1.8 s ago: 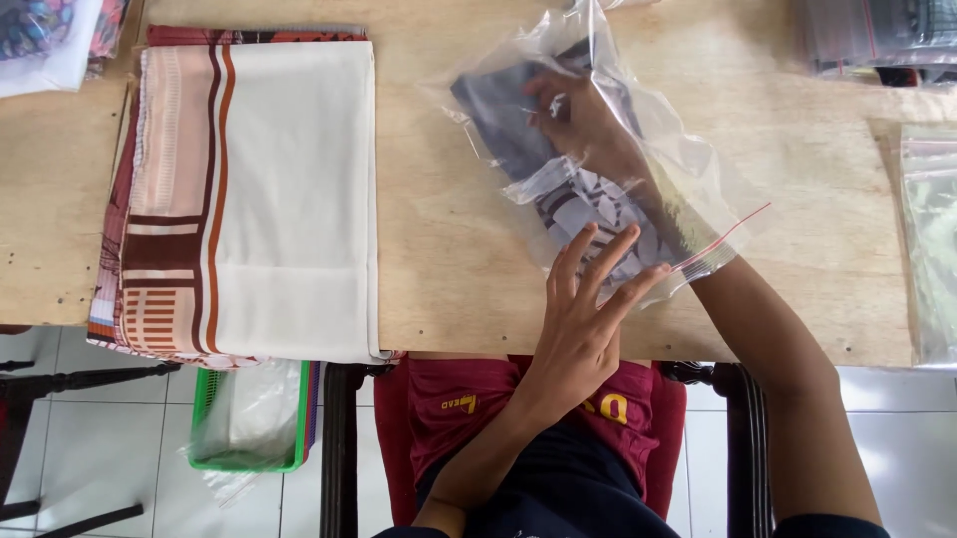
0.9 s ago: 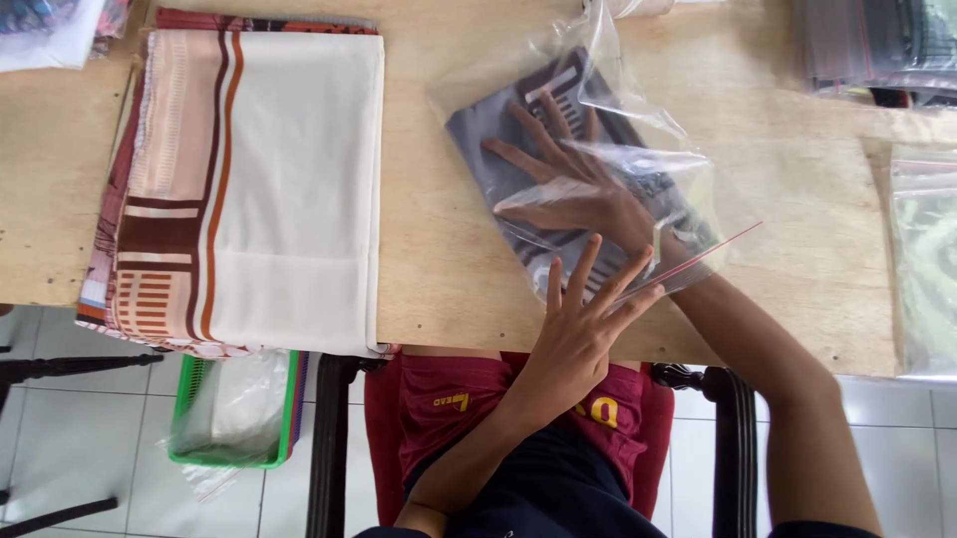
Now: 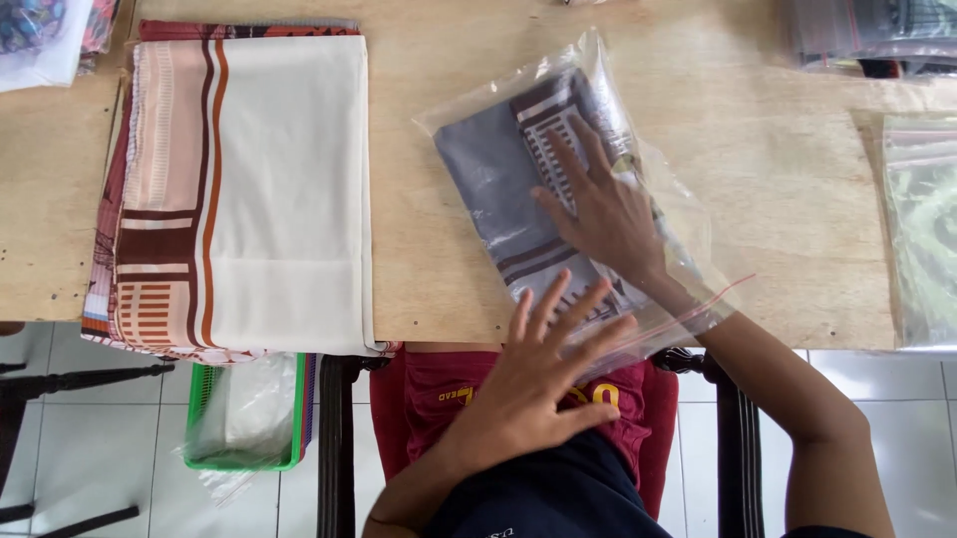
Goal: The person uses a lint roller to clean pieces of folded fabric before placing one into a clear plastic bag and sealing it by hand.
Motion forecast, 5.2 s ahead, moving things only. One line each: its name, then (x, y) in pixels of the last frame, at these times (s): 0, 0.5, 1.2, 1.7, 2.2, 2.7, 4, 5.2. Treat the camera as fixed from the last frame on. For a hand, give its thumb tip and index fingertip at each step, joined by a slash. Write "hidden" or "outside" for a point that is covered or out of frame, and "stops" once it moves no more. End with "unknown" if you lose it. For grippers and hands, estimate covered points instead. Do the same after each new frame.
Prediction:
grey patterned folded fabric: (546, 194) (556, 181) (555, 173) (554, 171) (575, 168) (549, 171) (557, 186) (536, 205)
left hand: (618, 405)/(622, 313) (531, 149)/(521, 85) (527, 170)/(526, 110) (525, 175)/(528, 112) (521, 155)/(521, 67) (556, 179)/(565, 112) (507, 317)/(550, 199) (568, 218)/(558, 134)
right hand: (536, 198)/(552, 128) (544, 177)/(565, 107) (533, 221)/(550, 143) (542, 209)/(561, 133) (700, 444)/(646, 395) (560, 190)/(563, 125) (583, 358)/(549, 309) (564, 193)/(570, 125)

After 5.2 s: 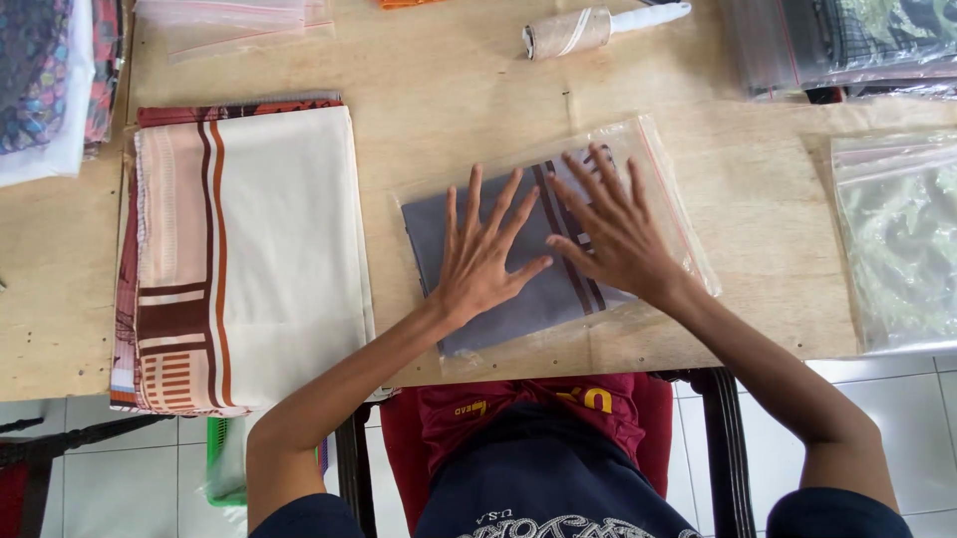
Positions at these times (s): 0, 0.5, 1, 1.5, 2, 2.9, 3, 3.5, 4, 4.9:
grey patterned folded fabric: (523, 248) (527, 249) (539, 245) (523, 230) (519, 198) (484, 198) (486, 199) (479, 219) (487, 203) (489, 243)
clear plastic zip bag: (553, 242) (553, 242) (563, 241) (547, 227) (529, 226) (486, 219) (486, 220) (481, 242) (491, 224) (494, 260)
left hand: (553, 257)/(537, 183) (548, 268)/(532, 199) (476, 216)/(432, 164) (444, 149)/(412, 118) (514, 164)/(473, 107) (588, 303)/(585, 231) (589, 305)/(586, 232) (527, 259)/(493, 192) (503, 268)/(479, 223) (438, 373)/(440, 359)
right hand: (548, 236)/(547, 175) (558, 239)/(556, 180) (597, 175)/(592, 121) (619, 136)/(626, 144) (652, 290)/(669, 308) (583, 373)/(565, 357) (566, 359)/(551, 337) (592, 335)/(592, 295) (507, 201)/(516, 147) (521, 342)/(517, 294)

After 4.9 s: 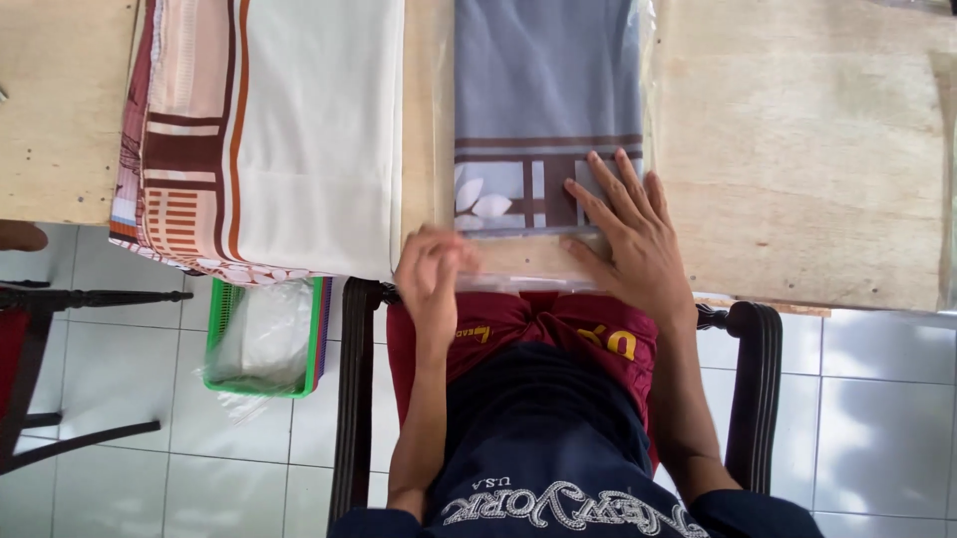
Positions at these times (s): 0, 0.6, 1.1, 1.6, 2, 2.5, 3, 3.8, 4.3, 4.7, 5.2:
grey patterned folded fabric: (547, 108) (553, 140) (550, 153) (550, 155) (551, 156) (548, 158) (548, 154) stops
clear plastic zip bag: (547, 131) (555, 160) (551, 172) stops
left hand: (463, 253)/(466, 239) (467, 294)/(464, 295) (451, 289)/(451, 286) (454, 289)/(451, 297) (470, 294)/(462, 292) (473, 295)/(466, 300) (483, 295)/(470, 297) (496, 298)/(485, 301) (511, 295)/(501, 284) (511, 296)/(503, 307) (533, 291)/(528, 304)
right hand: (558, 238)/(563, 183) (497, 355)/(490, 358) (469, 293)/(457, 295) (473, 290)/(469, 310) (477, 291)/(473, 311) (479, 294)/(473, 318) (489, 294)/(470, 320) (509, 300)/(493, 324) (522, 293)/(517, 310) (539, 291)/(530, 315) (557, 294)/(546, 315)

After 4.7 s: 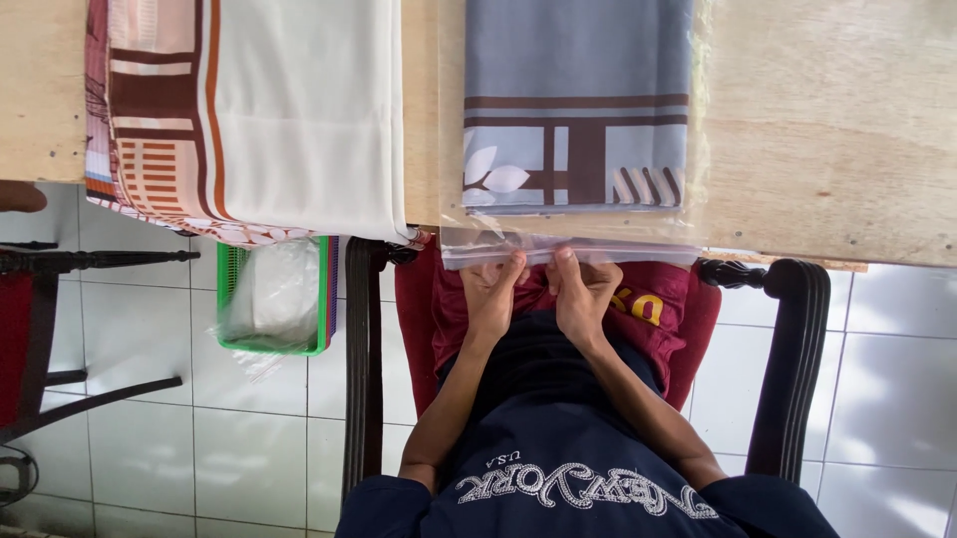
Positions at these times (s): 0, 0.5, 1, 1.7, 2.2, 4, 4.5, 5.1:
grey patterned folded fabric: (577, 78) (584, 80) (590, 72) (603, 66) (599, 68) outside outside hidden
clear plastic zip bag: (574, 105) (585, 104) (596, 98) (613, 98) (606, 98) outside outside hidden
left hand: (530, 253)/(521, 265) (555, 248)/(550, 262) (573, 261)/(562, 240) (583, 275)/(574, 271) (557, 280)/(551, 267) outside outside outside
right hand: (561, 248)/(551, 274) (581, 251)/(568, 274) (588, 253)/(575, 287) (681, 254)/(647, 293) (685, 258)/(663, 304) unknown

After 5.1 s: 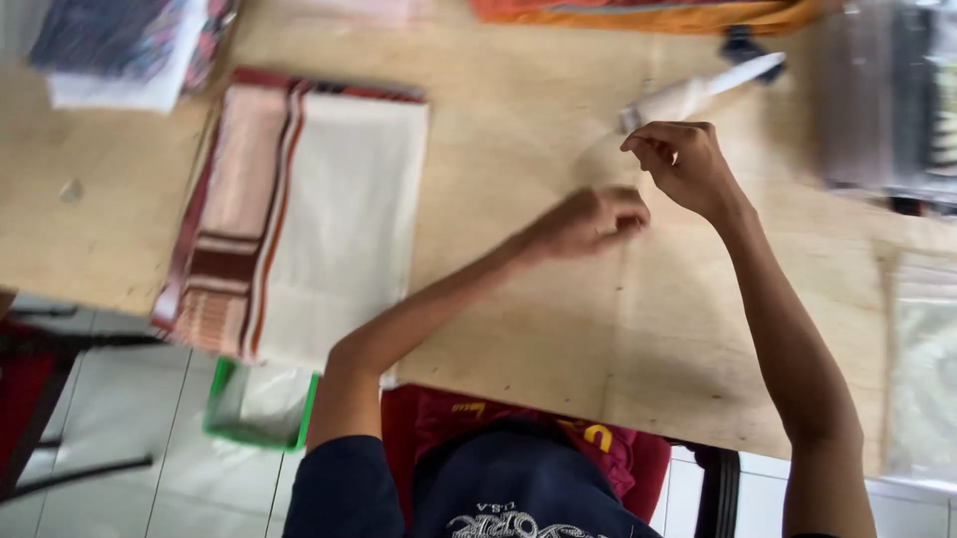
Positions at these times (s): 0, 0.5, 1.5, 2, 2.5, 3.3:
cream folded fabric with brown stripes: (307, 227) (330, 243) (343, 259) (352, 270) (629, 360) (602, 298)
left hand: (643, 230)/(641, 231) (307, 143)/(311, 110) (319, 155)/(313, 147) (244, 273)/(181, 265) (486, 351)/(479, 287) (531, 169)/(528, 155)
right hand: (631, 145)/(626, 151) (368, 156)/(358, 127) (367, 147)/(370, 146) (379, 197)/(378, 193) (831, 264)/(828, 256) (678, 187)/(683, 176)

